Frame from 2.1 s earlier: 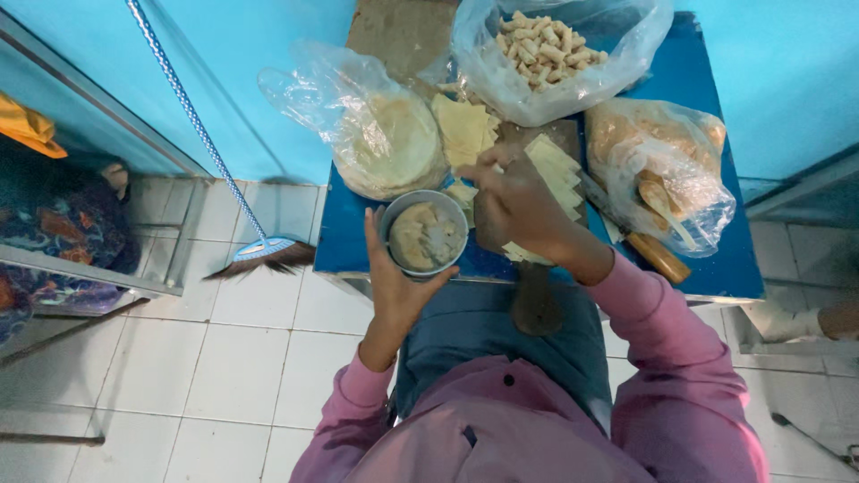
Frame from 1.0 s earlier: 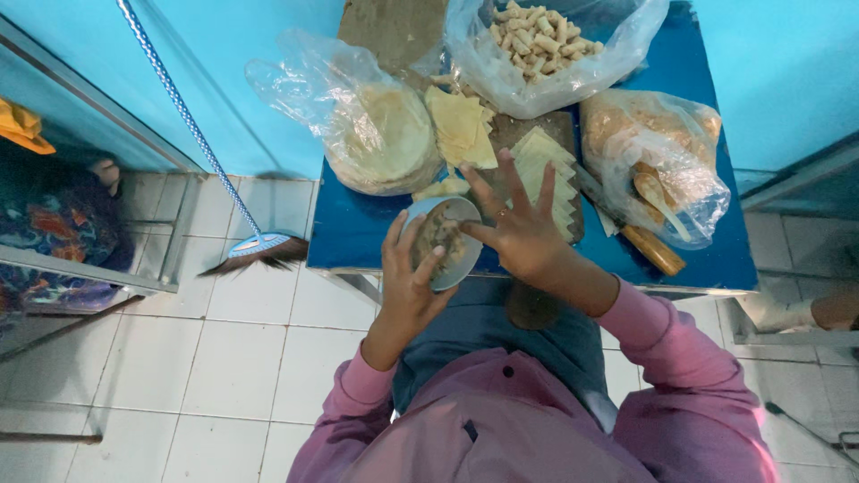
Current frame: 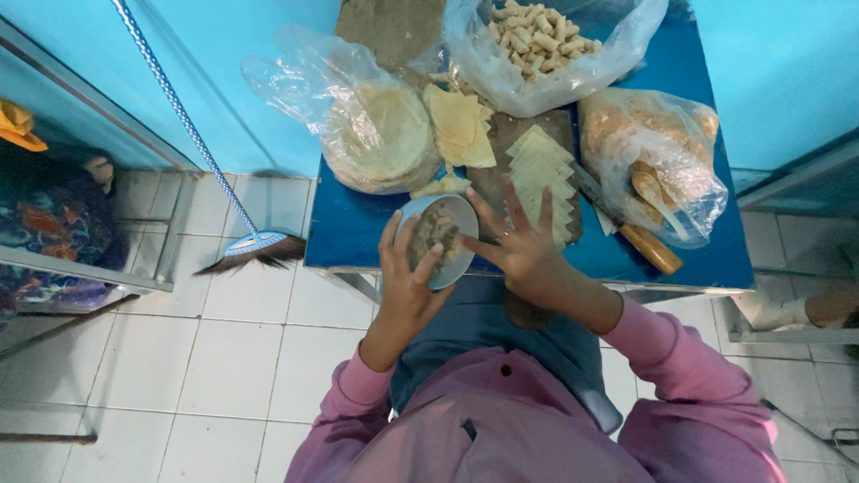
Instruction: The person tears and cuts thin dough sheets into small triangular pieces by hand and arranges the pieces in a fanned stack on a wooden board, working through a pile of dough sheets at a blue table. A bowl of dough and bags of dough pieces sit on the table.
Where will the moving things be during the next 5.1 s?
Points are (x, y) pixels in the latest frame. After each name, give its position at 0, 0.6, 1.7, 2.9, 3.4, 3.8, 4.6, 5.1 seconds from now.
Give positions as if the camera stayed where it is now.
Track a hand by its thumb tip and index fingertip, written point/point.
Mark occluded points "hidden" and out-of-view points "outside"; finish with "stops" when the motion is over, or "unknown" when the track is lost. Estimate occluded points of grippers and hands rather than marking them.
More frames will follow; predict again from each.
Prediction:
small bowl of dough paste: (439, 240) (439, 241) (439, 241) (426, 239) (418, 239) stops
left hand: (455, 277)/(440, 246) (456, 278)/(446, 247) (455, 278)/(449, 249) (450, 273)/(397, 222) (537, 283)/(532, 243) (535, 260)/(530, 225) (531, 253)/(531, 225) (532, 239)/(529, 206)
right hand: (500, 252)/(462, 240) (498, 251)/(464, 243) (505, 241)/(461, 226) (526, 242)/(502, 238) (551, 237)/(538, 213) (549, 237)/(556, 203) (547, 231)/(546, 180) (562, 199)/(535, 186)

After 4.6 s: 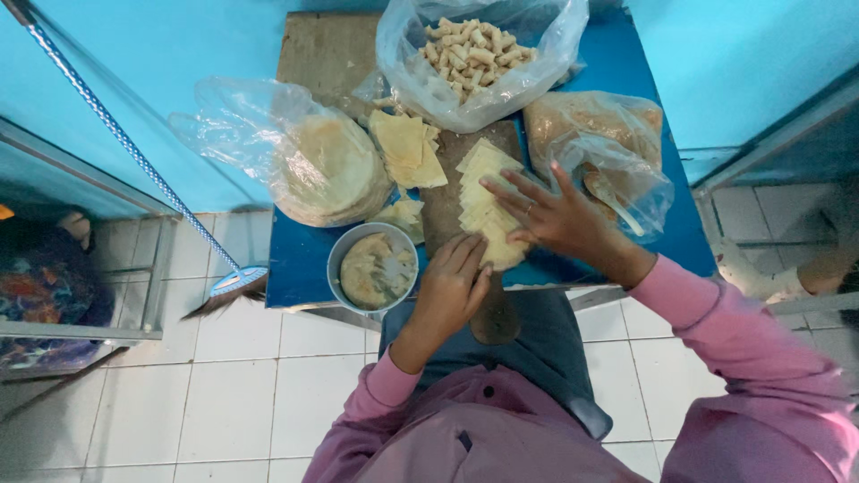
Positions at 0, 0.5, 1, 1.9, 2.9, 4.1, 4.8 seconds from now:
left hand: (487, 268)/(484, 239) (488, 253)/(480, 221) (488, 249)/(481, 221) (479, 238)/(473, 203) (481, 227)/(474, 190) (489, 244)/(457, 197) (490, 244)/(459, 201)
right hand: (504, 242)/(496, 192) (512, 209)/(486, 199) (510, 252)/(487, 210) (515, 174)/(489, 175) (508, 212)/(483, 172) (519, 242)/(487, 222) (513, 266)/(489, 224)

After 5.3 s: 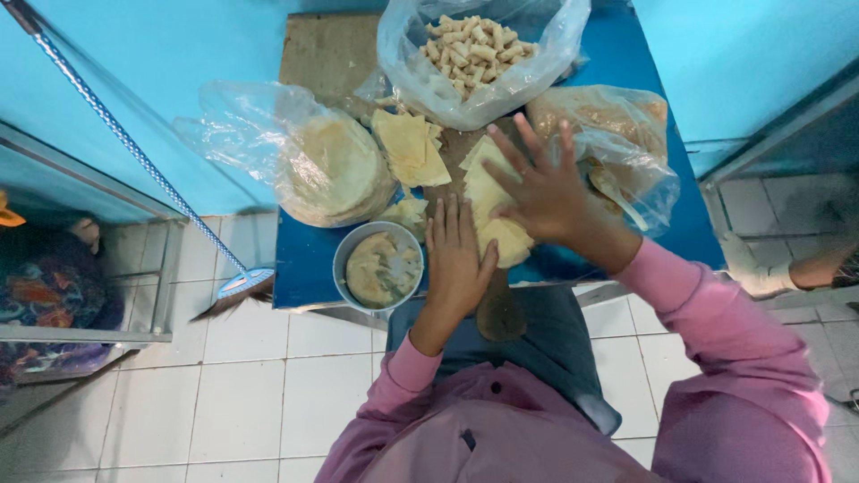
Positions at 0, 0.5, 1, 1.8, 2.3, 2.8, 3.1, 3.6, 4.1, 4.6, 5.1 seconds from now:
white plastic spoon: (621, 200) (621, 200) (621, 200) (624, 197) (628, 178) (641, 184) (638, 187) (639, 190) (552, 235) (523, 240) (610, 218)
left hand: (493, 243)/(464, 200) (495, 242)/(463, 200) (494, 240)/(461, 195) (491, 254)/(476, 246) (488, 252)/(473, 248) (482, 252)/(471, 238) (482, 254)/(469, 239) (483, 253)/(471, 237) (480, 253)/(471, 237) (484, 245)/(472, 236) (493, 249)/(483, 242)
right hand: (490, 225)/(476, 171) (409, 300)/(391, 256) (401, 289)/(406, 284) (634, 211)/(642, 194) (644, 165)/(653, 132) (661, 187)/(678, 164) (656, 185)/(680, 165) (676, 187)/(704, 178) (597, 230)/(624, 216) (560, 247)/(577, 244) (638, 233)/(664, 235)

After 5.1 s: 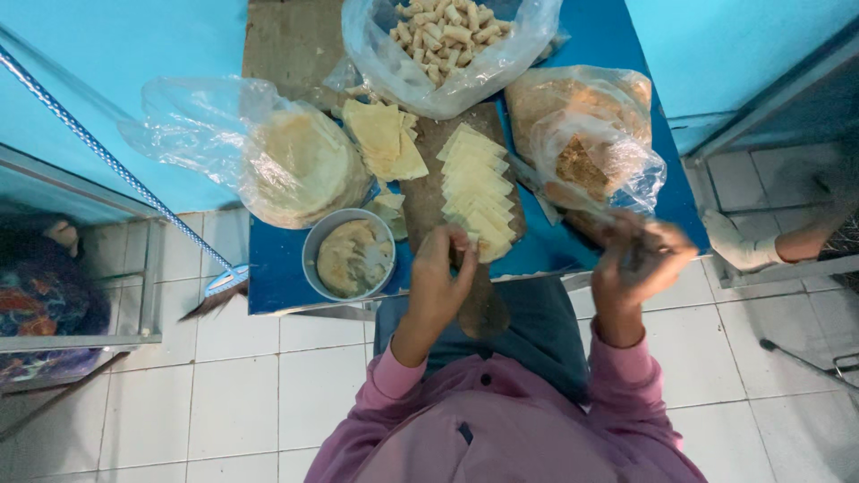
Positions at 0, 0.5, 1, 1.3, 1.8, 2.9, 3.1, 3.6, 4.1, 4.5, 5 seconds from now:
white plastic spoon: (591, 208) (613, 194) stops
thin dough wrapper piece: (483, 243) (489, 247) (484, 249) (476, 241) (477, 243) (478, 231) (476, 232) (476, 221) (471, 214) (468, 207) (488, 214)
left hand: (472, 244)/(461, 238) (470, 250)/(474, 239) (472, 256)/(478, 240) (472, 252)/(470, 236) (473, 260)/(471, 248) (469, 239)/(471, 234) (470, 249)/(471, 237) (470, 234)/(472, 225) (465, 225)/(466, 218) (461, 213)/(460, 204) (486, 227)/(467, 188)
right hand: (621, 222)/(646, 225) (513, 246)/(540, 217) (492, 247)/(521, 222) (481, 252)/(495, 236) (488, 257)/(491, 233) (486, 238)/(480, 204) (486, 248)/(480, 213) (487, 228)/(477, 200) (482, 230)/(474, 201) (481, 221)/(472, 195) (504, 219)/(510, 177)

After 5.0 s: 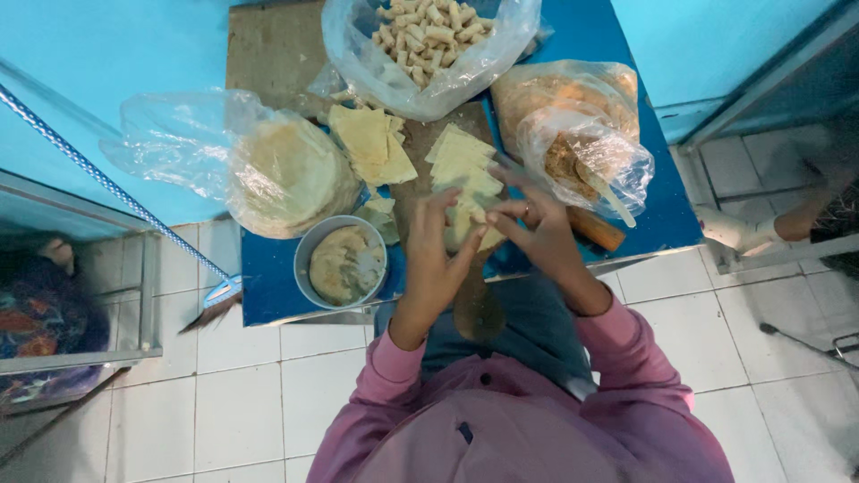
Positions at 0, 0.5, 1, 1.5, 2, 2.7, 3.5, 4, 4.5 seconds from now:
white plastic spoon: (604, 190) (598, 185) (592, 180) (596, 183) (608, 180) (610, 166) (512, 229) (490, 247) (604, 191)
thin dough wrapper piece: (479, 215) (445, 110) hidden hidden hidden hidden hidden hidden hidden
thin dough wrapper piece: (486, 237) (486, 237) (486, 237) (486, 237) (477, 237) (473, 242) (467, 241) (461, 244) (468, 241)
left hand: (476, 228)/(456, 190) (476, 251)/(443, 204) (456, 244)/(443, 238) (454, 241)/(444, 227) (448, 242)/(444, 223) (448, 249)/(440, 229) (448, 247)/(439, 228) (449, 241)/(438, 225) (455, 244)/(453, 231)
right hand: (495, 219)/(499, 177) (525, 149)/(525, 84) (606, 196)/(616, 174) (611, 208)/(634, 183) (623, 190)/(648, 168) (635, 168)/(657, 156) (552, 224)/(574, 212) (527, 274)/(536, 282) (606, 206)/(621, 186)

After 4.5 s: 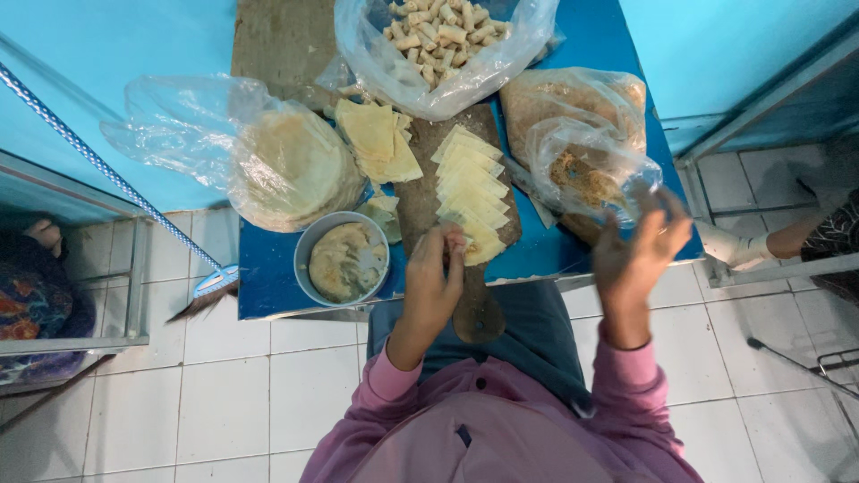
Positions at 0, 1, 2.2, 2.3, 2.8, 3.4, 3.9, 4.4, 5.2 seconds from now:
thin dough wrapper piece: (476, 244) (470, 240) (470, 239) (469, 237) (467, 235) (467, 228) (461, 215) (481, 199) (480, 17)
left hand: (458, 246)/(457, 233) (463, 254)/(464, 236) (462, 247)/(462, 236) (463, 246)/(462, 238) (461, 244)/(461, 238) (456, 233)/(461, 225) (453, 226)/(455, 218) (449, 233)/(443, 194) (478, 257)/(468, 229)
right hand: (611, 216)/(628, 197) (473, 256)/(486, 231) (479, 244)/(474, 212) (478, 244)/(472, 217) (477, 242)/(468, 206) (473, 239)/(464, 211) (472, 224)/(460, 200) (485, 203)/(493, 172) (555, 156)/(575, 84)

